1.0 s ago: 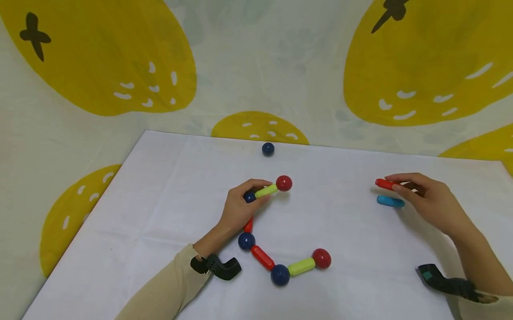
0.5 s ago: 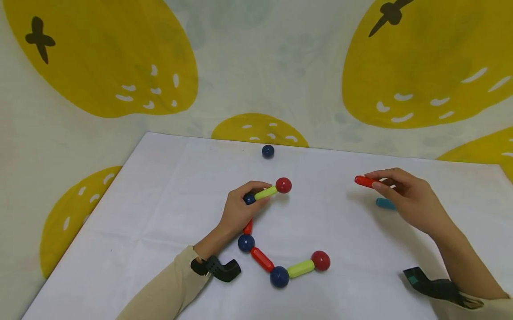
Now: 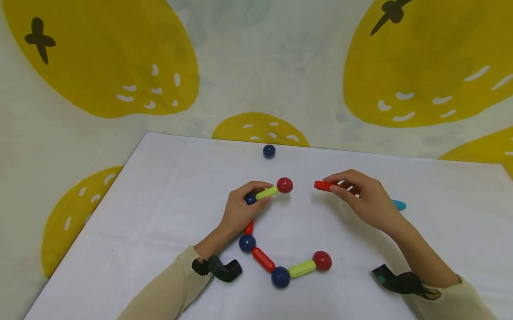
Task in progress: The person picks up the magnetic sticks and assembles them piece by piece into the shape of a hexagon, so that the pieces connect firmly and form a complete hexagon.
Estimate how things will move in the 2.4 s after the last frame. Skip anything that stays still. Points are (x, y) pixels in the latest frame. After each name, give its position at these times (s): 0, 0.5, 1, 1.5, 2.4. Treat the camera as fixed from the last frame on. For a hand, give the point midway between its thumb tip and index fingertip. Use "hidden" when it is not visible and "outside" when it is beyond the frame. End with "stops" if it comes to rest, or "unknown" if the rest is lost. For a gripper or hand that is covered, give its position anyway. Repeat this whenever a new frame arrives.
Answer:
chain of magnetic balls and sticks: (248, 243) (248, 243) (248, 242) (247, 242) (249, 261)
red magnetic stick: (326, 187) (309, 191) (304, 190) (302, 193) (282, 187)
right hand: (335, 186) (317, 190) (312, 190) (312, 195) (292, 187)

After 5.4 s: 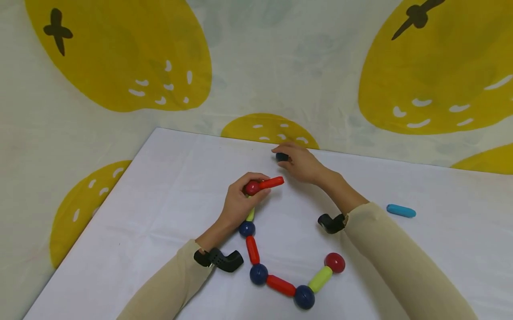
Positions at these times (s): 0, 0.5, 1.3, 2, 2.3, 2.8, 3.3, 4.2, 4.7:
dark blue magnetic ball: hidden (290, 171) (299, 181) (297, 182) stops

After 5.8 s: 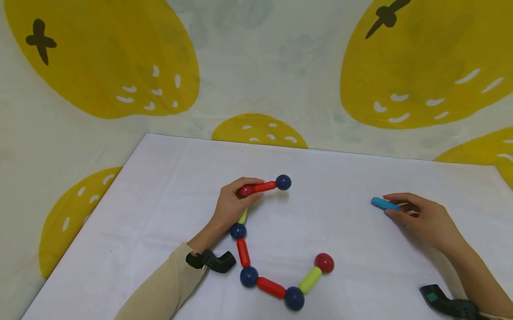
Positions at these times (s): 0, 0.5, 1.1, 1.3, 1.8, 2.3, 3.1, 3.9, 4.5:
red magnetic stick: (265, 187) (265, 187) (265, 187) (264, 187) (265, 187) (265, 187) (265, 188) (259, 187) (247, 189)
dark blue magnetic ball: (283, 182) (283, 182) (283, 183) (283, 182) (283, 183) (284, 184) (284, 184) (277, 181) (263, 180)
light blue magnetic stick: (386, 204) (376, 198) (346, 193) (333, 194) (308, 193) (302, 194) (302, 194) (296, 190) (282, 184)
right hand: (395, 205) (386, 202) (354, 198) (341, 198) (315, 197) (309, 198) (309, 198) (304, 192) (290, 184)

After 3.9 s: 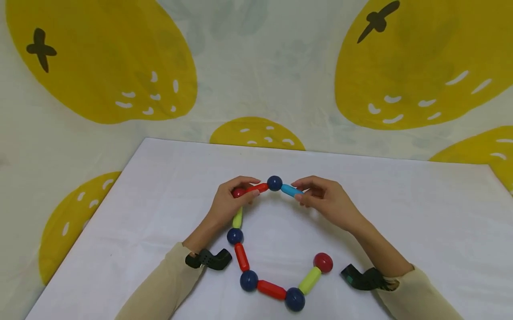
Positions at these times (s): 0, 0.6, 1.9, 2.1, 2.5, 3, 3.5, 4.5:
chain of magnetic balls and sticks: (249, 281) (249, 286) (251, 285) (251, 286) (251, 285) (252, 285) (266, 277) (298, 260)
red magnetic stick: (256, 189) (245, 191) (243, 191) (243, 191) (242, 193) stops
dark blue magnetic ball: (275, 183) (260, 182) (252, 184) stops
light blue magnetic stick: (293, 191) (279, 185) (271, 186) stops
right hand: (301, 193) (287, 186) (310, 197) (326, 215) (327, 245) (320, 251) (325, 230) (317, 186)

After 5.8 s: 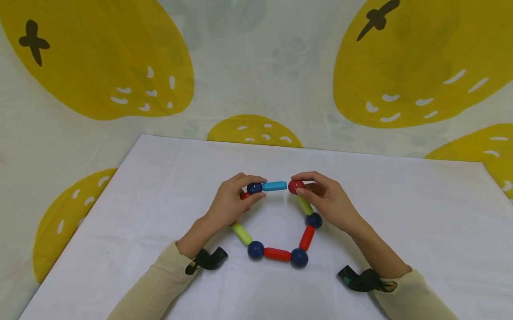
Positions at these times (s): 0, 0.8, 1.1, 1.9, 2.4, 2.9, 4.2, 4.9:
chain of magnetic balls and sticks: (299, 258) (298, 269) (303, 267) (306, 263) (305, 260) (303, 256) (298, 255) (308, 260)
red magnetic stick: (244, 196) (252, 201) (257, 201) (263, 202) (267, 196) (271, 186) (268, 185) (265, 193)
dark blue magnetic ball: (255, 188) (264, 192) (271, 190) (277, 194) (282, 190) (284, 177) (281, 176) (277, 182)
light blue magnetic stick: (274, 186) (284, 194) (290, 190) (296, 193) (300, 191) (300, 184) (298, 183) (294, 187)
left hand: (270, 191) (274, 193) (276, 196) (261, 199) (261, 201) (266, 194) (266, 197) (266, 202)
right hand: (300, 186) (295, 197) (301, 193) (309, 193) (315, 192) (314, 189) (312, 188) (322, 203)

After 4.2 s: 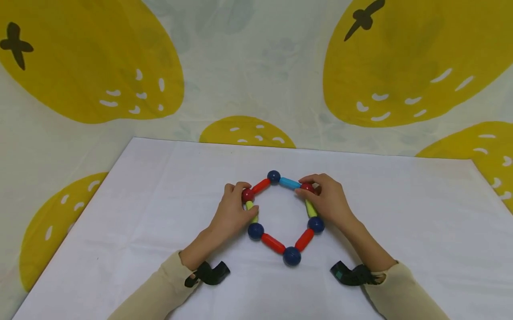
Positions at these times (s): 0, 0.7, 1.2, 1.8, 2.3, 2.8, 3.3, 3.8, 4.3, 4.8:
chain of magnetic balls and sticks: (292, 256) (301, 261) (306, 254) (305, 257) (308, 254) (311, 253) stops
red magnetic stick: (261, 186) (258, 194) (261, 194) (260, 195) (263, 195) (263, 196) (265, 195) (266, 196) (261, 200) (262, 200)
left hand: (258, 198) (259, 204) (261, 203) (261, 204) (263, 207) (262, 210) (264, 207) (269, 212) (264, 207) (269, 201)
right hand: (305, 188) (315, 203) (322, 201) (320, 210) (322, 208) (323, 207) (323, 206) (324, 205) (323, 207) (298, 190)

